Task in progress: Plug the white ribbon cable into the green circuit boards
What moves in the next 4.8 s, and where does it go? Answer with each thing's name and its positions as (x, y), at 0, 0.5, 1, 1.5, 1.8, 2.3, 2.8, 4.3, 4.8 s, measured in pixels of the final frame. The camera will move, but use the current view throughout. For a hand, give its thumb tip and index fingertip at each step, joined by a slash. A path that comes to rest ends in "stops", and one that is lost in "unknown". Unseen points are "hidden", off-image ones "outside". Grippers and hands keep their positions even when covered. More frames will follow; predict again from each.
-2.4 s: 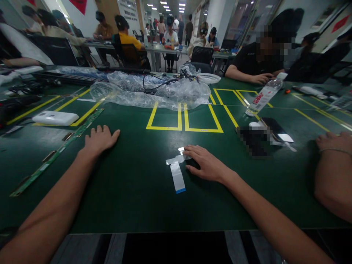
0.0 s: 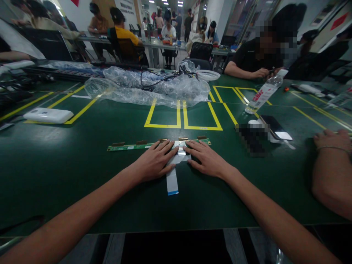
long green circuit board: (159, 146) (159, 145) (159, 145) (132, 138) (74, 139) (59, 141) (57, 141) (158, 142) (159, 146)
white ribbon cable with blue tip: (172, 172) (171, 171) (171, 171) (155, 150) (108, 130) (102, 129) (168, 158) (174, 175) (166, 173)
left hand: (175, 166)/(179, 148) (175, 165)/(180, 150) (175, 160)/(180, 147) (157, 144)/(156, 133) (108, 128)/(99, 126) (102, 124)/(92, 120) (169, 153)/(172, 141) (178, 160)/(176, 147) (179, 167)/(178, 151)
right hand: (188, 162)/(182, 148) (189, 162)/(181, 149) (185, 166)/(179, 151) (192, 156)/(186, 145) (192, 156)/(186, 146) (193, 157)/(187, 149) (190, 159)/(182, 147) (186, 167)/(179, 153) (183, 168)/(177, 151)

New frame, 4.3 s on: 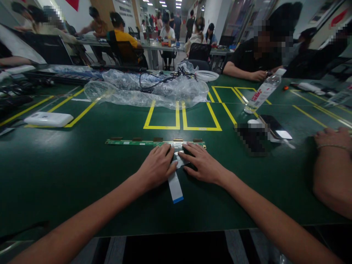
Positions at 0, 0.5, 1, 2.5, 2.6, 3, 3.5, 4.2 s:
long green circuit board: (156, 144) (157, 148) (157, 148) hidden hidden (61, 144) (61, 144) hidden
white ribbon cable with blue tip: (174, 177) (165, 175) (165, 175) hidden hidden (149, 146) (172, 176) (174, 181)
left hand: (177, 161)/(175, 148) (178, 169)/(177, 152) (175, 166)/(176, 152) unknown
right hand: (185, 169)/(178, 154) (182, 170)/(176, 152) (185, 167)/(179, 152) (191, 159)/(185, 149) (191, 159)/(184, 150) (189, 159)/(183, 149) (188, 166)/(178, 155) (188, 169)/(179, 157)

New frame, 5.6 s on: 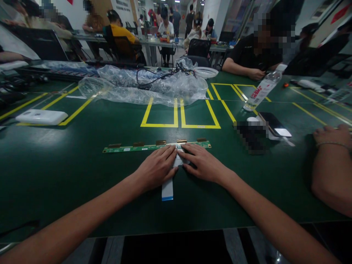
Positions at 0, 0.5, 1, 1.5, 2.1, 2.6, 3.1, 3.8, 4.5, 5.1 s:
long green circuit board: (157, 148) (157, 148) (156, 146) (153, 148) (102, 143) (48, 146) (84, 137) (114, 138) (86, 138) (59, 137)
white ribbon cable with blue tip: (169, 176) (169, 176) (166, 171) (166, 174) (134, 139) (89, 129) (117, 132) (143, 141) (158, 154) (174, 167)
left hand: (178, 168)/(178, 150) (179, 169)/(178, 152) (175, 165)/(177, 151) (175, 166)/(178, 151) (136, 137)/(130, 129) (93, 124)/(84, 122) (117, 128)/(112, 122) (143, 137)/(141, 126) unknown
right hand: (184, 166)/(177, 152) (187, 163)/(179, 154) (185, 162)/(178, 151) (182, 168)/(176, 150) (185, 161)/(178, 149) (185, 161)/(178, 153) (186, 159)/(179, 151) (186, 159)/(179, 152) (186, 159)/(179, 153) (183, 165)/(176, 153)

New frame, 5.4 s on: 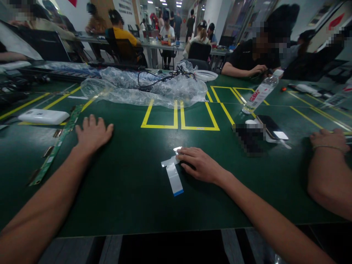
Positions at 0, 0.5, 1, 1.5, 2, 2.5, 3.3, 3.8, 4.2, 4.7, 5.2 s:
long green circuit board: (62, 137) (62, 136) (102, 141) (155, 149) (154, 150) (153, 151) (95, 142) (56, 143) (55, 141) (51, 141) (51, 141)
white ribbon cable with blue tip: (173, 172) (173, 173) (173, 173) (172, 175) (171, 176) (172, 174) (128, 135) (96, 128) (94, 130) (149, 149) (164, 168)
left hand: (115, 125)/(103, 120) (100, 124)/(82, 124) unknown
right hand: (184, 166)/(175, 157) (185, 164)/(177, 154) (185, 163)/(177, 154) (184, 164)/(178, 153) (183, 165)/(179, 152) (184, 161)/(179, 151) (187, 157)/(182, 139) (187, 158)/(181, 153) (187, 158)/(180, 152) (185, 159)/(178, 149) (183, 164)/(175, 151)

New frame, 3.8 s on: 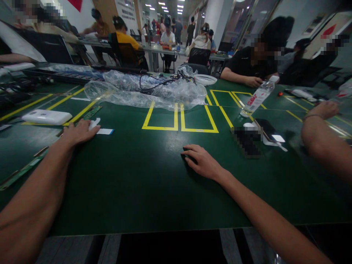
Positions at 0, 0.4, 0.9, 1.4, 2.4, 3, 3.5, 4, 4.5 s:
long green circuit board: (60, 142) (60, 141) (57, 140) (57, 140) (139, 137) (158, 148) stops
white ribbon cable with blue tip: (98, 129) (96, 130) (149, 150) (165, 168) (166, 176) stops
left hand: (102, 126)/(90, 122) (101, 126)/(90, 120) (152, 143)/(155, 133) (143, 132)/(141, 125) (158, 147)/(156, 135) (173, 164)/(177, 151) (176, 167)/(178, 152) (176, 169)/(176, 152) (177, 171)/(176, 152)
right hand: (187, 159)/(181, 154) (187, 159)/(180, 153) (185, 160)/(178, 150) (183, 164)/(175, 152) (180, 168)/(174, 155) (181, 165)/(175, 153) (181, 166)/(177, 150) (183, 166)/(178, 151) (184, 167)/(178, 153)

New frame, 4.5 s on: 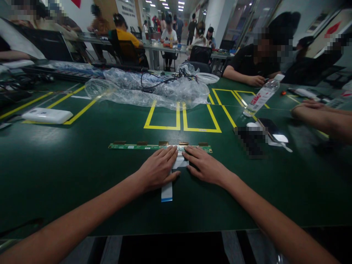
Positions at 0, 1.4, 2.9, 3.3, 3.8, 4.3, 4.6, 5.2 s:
long green circuit board: (161, 148) (162, 143) (40, 144) (40, 144) (47, 143) (109, 140) (140, 138) (159, 147)
white ribbon cable with blue tip: (168, 177) (168, 172) (103, 140) (174, 176) (174, 176) (174, 178) stops
left hand: (180, 172)/(179, 152) (177, 165)/(178, 149) (112, 135)/(114, 128) (180, 165)/(185, 155) (105, 119)/(112, 123) unknown
right hand: (188, 167)/(181, 153) (184, 164)/(181, 149) (189, 156)/(182, 149) (184, 163)/(179, 156) (187, 166)/(180, 153) (188, 168)/(181, 156) (196, 163)/(191, 155) (253, 136)/(252, 139)

